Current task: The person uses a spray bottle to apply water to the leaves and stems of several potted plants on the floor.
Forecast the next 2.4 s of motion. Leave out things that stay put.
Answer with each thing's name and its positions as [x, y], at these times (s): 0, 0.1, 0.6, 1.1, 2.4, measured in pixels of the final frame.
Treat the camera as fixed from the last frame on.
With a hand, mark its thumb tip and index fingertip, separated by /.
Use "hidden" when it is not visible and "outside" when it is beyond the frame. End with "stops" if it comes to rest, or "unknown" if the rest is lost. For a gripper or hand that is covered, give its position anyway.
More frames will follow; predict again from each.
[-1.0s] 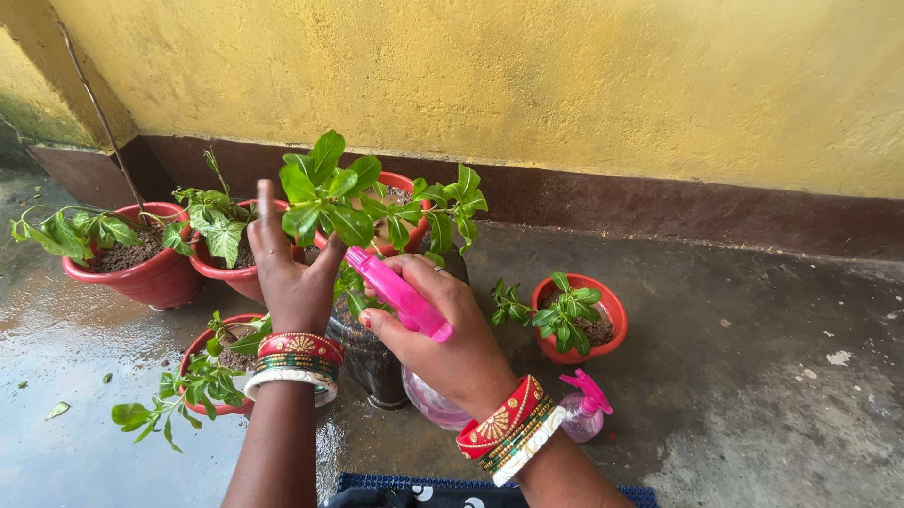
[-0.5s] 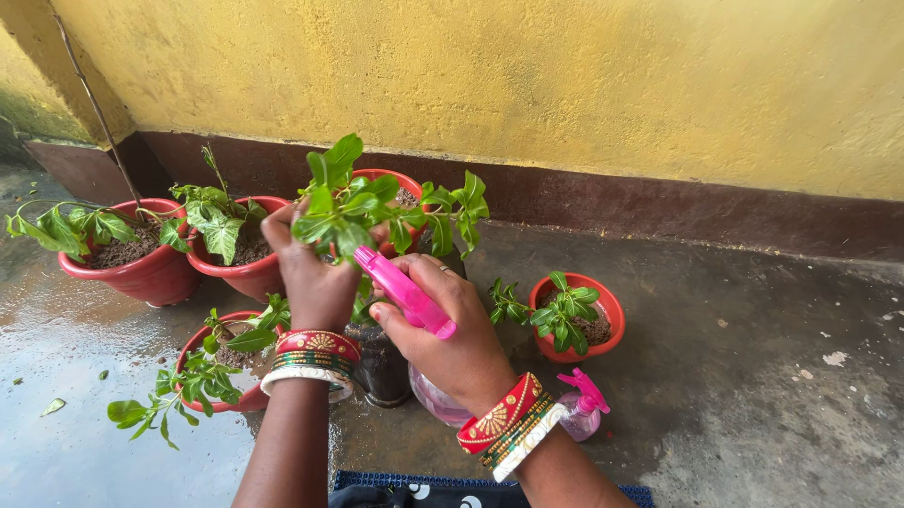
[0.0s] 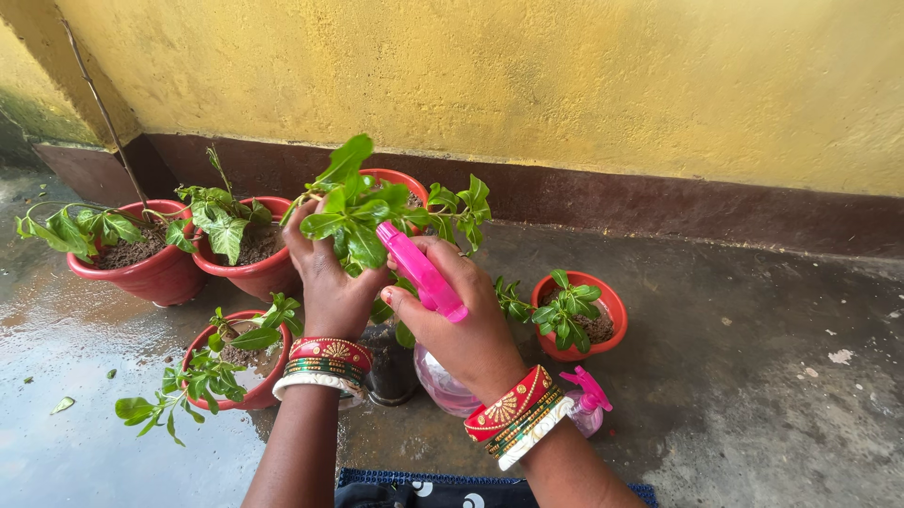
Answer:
clear spray bottle with pink nozzle: [444, 341] [444, 346] [447, 344] [469, 335] [480, 347]
left hand: [392, 256]/[339, 197] [392, 261]/[336, 195] [403, 274]/[391, 222] [393, 290]/[394, 232] [223, 271]/[280, 235]
right hand: [386, 291]/[399, 248] [387, 294]/[396, 255] [391, 293]/[400, 253] [415, 288]/[428, 249] [415, 313]/[413, 274]

